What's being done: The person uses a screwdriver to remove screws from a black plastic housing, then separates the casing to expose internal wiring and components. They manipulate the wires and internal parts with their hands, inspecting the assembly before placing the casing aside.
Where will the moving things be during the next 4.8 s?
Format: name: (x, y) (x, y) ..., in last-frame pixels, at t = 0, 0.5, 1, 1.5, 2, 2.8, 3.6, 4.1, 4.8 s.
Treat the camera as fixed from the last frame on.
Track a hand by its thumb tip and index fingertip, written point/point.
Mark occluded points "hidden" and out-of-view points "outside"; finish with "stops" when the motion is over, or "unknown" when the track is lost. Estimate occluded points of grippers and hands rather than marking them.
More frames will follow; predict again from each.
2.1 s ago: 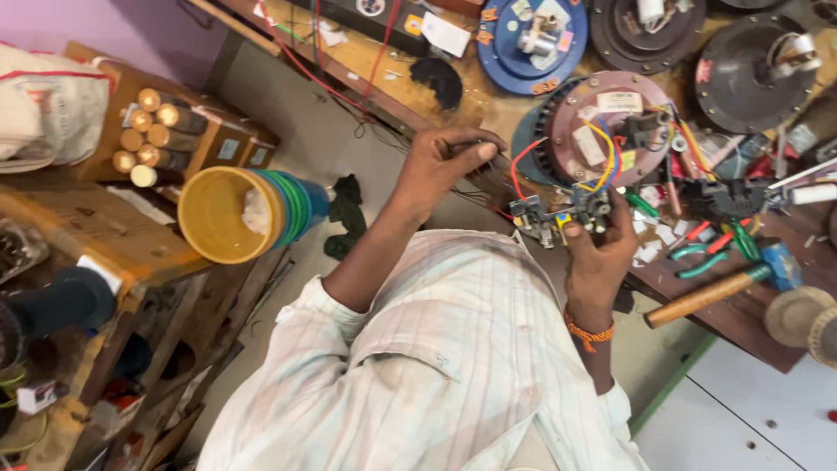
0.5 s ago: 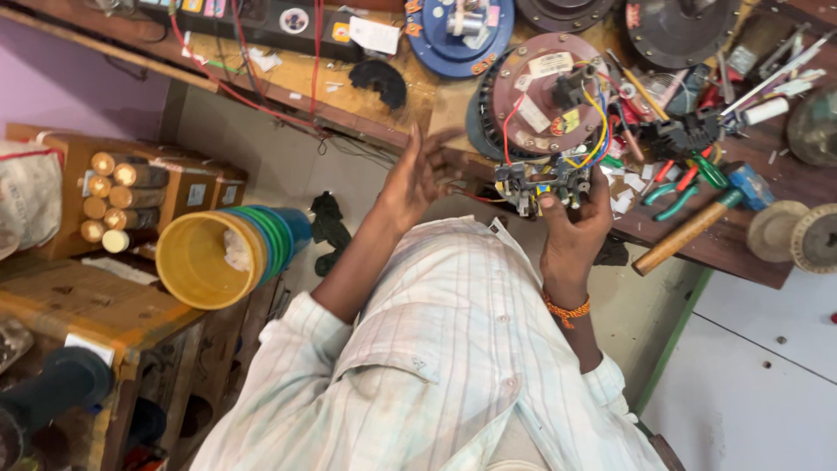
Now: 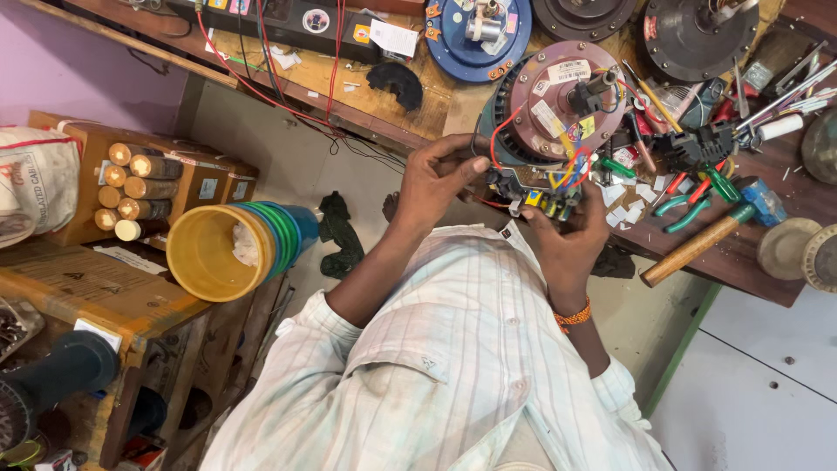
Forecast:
curved circuit board with colored wires: (539, 187) (538, 196) (533, 203) (538, 191) (536, 200) (544, 182) (520, 190) (506, 187) (505, 175)
left hand: (482, 162)/(485, 142) (466, 143)/(472, 135) (488, 190)/(502, 182) (490, 209)/(502, 169) (496, 205)/(515, 176) (496, 188)/(488, 167) (462, 173)/(467, 150) (455, 177)/(445, 156) (475, 194)/(469, 150)
right hand: (525, 207)/(566, 174) (542, 206)/(578, 168) (553, 197)/(553, 170) (538, 200)/(570, 162) (571, 193)/(554, 175) (549, 189)/(589, 155) (542, 180)/(521, 181) (537, 174)/(516, 172) (517, 182)/(528, 144)

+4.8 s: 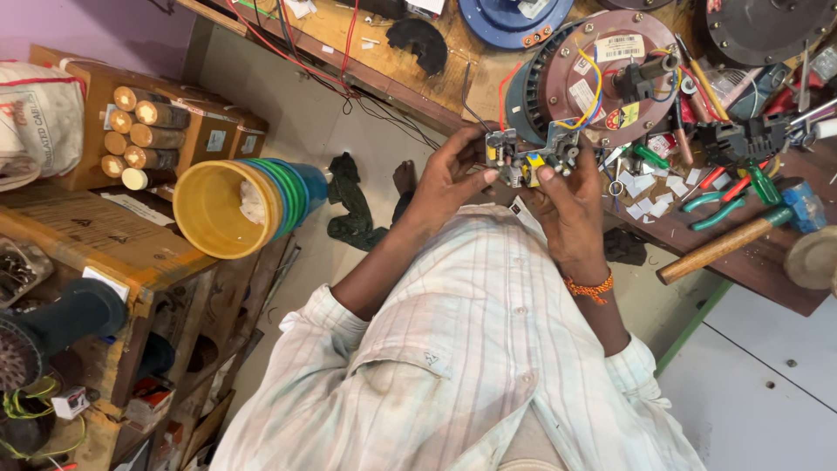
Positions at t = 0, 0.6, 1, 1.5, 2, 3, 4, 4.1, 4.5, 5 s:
curved circuit board with colored wires: (530, 157) (538, 164) (541, 172) (538, 174) (533, 171) (529, 165) (518, 177) (515, 169) (519, 164) (523, 165)
left hand: (495, 174)/(492, 126) (503, 179)/(501, 136) (504, 186)/(501, 143) (507, 192)/(500, 154) (500, 175)/(499, 139) (496, 174)/(497, 134) (506, 194)/(508, 163) (502, 187)/(505, 158) (501, 177)/(507, 158) (502, 180)/(508, 160)
right hand: (542, 166)/(558, 125) (554, 171)/(565, 134) (550, 180)/(575, 139) (544, 185)/(568, 147) (551, 175)/(555, 140) (563, 177)/(553, 163) (535, 196)/(547, 152) (539, 189)/(547, 150) (541, 185)/(547, 148) (556, 179)/(545, 150)

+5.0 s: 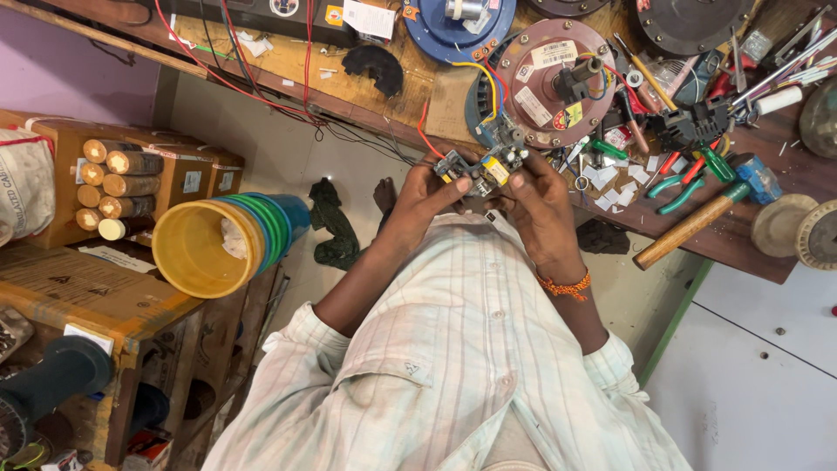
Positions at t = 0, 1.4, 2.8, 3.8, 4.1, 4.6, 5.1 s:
curved circuit board with colored wires: (485, 165) (490, 175) (512, 179) (523, 172) (521, 171) (525, 169) (527, 166)
left hand: (466, 181)/(470, 162) (432, 154)/(427, 134) (481, 168)/(483, 156) (495, 176)/(494, 161) (494, 175)/(491, 159) (497, 185)/(483, 140) (489, 197)/(491, 145)
right hand: (517, 175)/(505, 148) (517, 176)/(504, 149) (533, 157)/(523, 146) (547, 165)/(550, 135) (550, 166)/(547, 137) (553, 187)/(565, 141) (572, 190)/(576, 137)

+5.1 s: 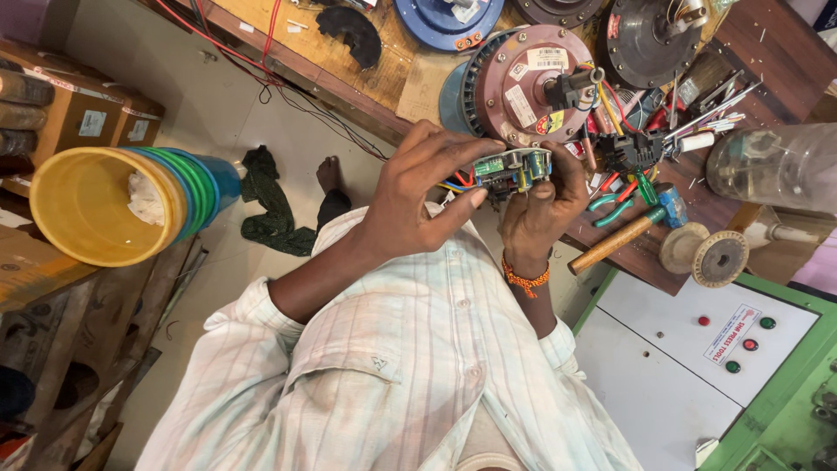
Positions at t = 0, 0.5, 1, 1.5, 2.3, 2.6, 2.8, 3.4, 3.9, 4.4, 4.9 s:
curved circuit board with colored wires: (511, 171) (509, 169) (489, 180) (481, 189) (480, 155) (485, 161) (484, 160) (469, 133) (479, 134) (476, 141) (475, 150)
left hand: (478, 196)/(490, 145) (479, 194)/(489, 141) (454, 160)/(478, 139) (435, 265)/(487, 183) (473, 238)/(451, 118) (491, 235)/(465, 151) (489, 232)/(459, 148) (467, 208)/(411, 71) (475, 217)/(424, 81) (474, 223)/(424, 85) (480, 228)/(427, 113)
right hand: (547, 200)/(550, 150) (546, 188)/(547, 145) (533, 185)/(516, 142) (548, 163)/(568, 66) (592, 184)/(581, 171) (492, 204)/(507, 179) (481, 209)/(496, 185) (486, 201)/(496, 188) (507, 204)/(507, 189) (495, 209)/(503, 194) (493, 210)/(502, 196)

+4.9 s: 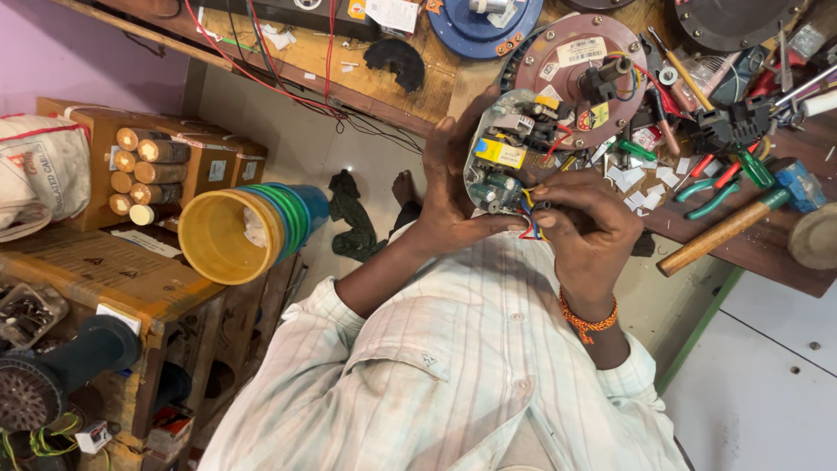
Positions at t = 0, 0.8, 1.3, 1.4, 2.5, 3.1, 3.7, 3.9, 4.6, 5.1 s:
curved circuit board with colored wires: (506, 149) (512, 150) (511, 147) (512, 145) (514, 147) (514, 145) (531, 153) (534, 149) (528, 139) (533, 138)
left hand: (522, 228)/(445, 120) (530, 232)/(452, 117) (524, 230)/(450, 108) (522, 227)/(447, 99) (524, 229)/(452, 106) (520, 224)/(451, 101) (522, 230)/(502, 115) (524, 227)/(516, 119) (497, 198)/(481, 80) (511, 204)/(482, 80)
right hand: (533, 209)/(543, 194) (543, 205)/(555, 193) (532, 214)/(553, 203) (532, 210)/(553, 197) (550, 202)/(542, 192) (569, 197)/(565, 181) (561, 197)/(560, 183) (549, 194)/(553, 181) (535, 197)/(558, 190) (544, 192)/(562, 181)

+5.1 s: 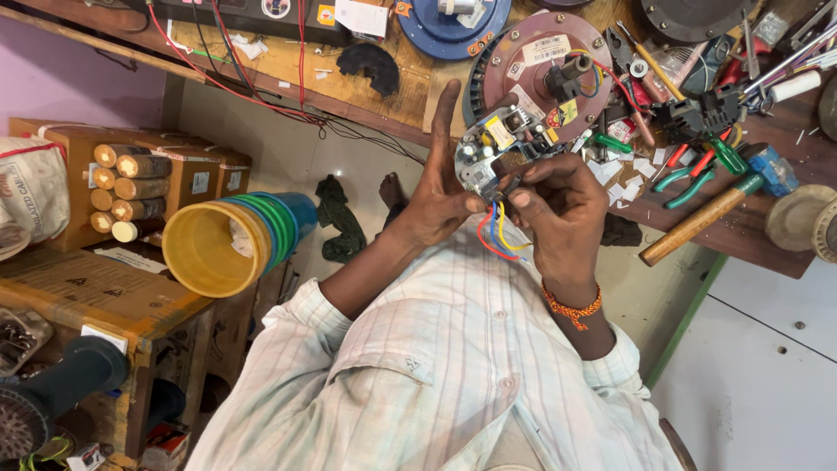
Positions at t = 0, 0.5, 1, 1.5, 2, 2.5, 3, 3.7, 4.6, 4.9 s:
curved circuit board with colored wires: (502, 139) (501, 148) (504, 152) (505, 158) (493, 150) (519, 179) (539, 161) (524, 152) (538, 162) (540, 161)
left hand: (483, 205)/(451, 82) (487, 217)/(455, 85) (498, 226)/(456, 85) (501, 232)/(452, 99) (481, 223)/(447, 84) (465, 236)/(515, 129) (478, 195)/(494, 132) (470, 182)/(484, 134) (469, 173)/(504, 151) (476, 179)/(501, 150)
right hand: (516, 191)/(534, 179) (515, 198)/(529, 183) (520, 203)/(532, 193) (521, 201)/(524, 191) (566, 183)/(571, 179) (544, 232)/(564, 152) (540, 191)/(611, 127) (527, 179)/(569, 117) (564, 202)/(596, 138) (578, 196)/(589, 135)

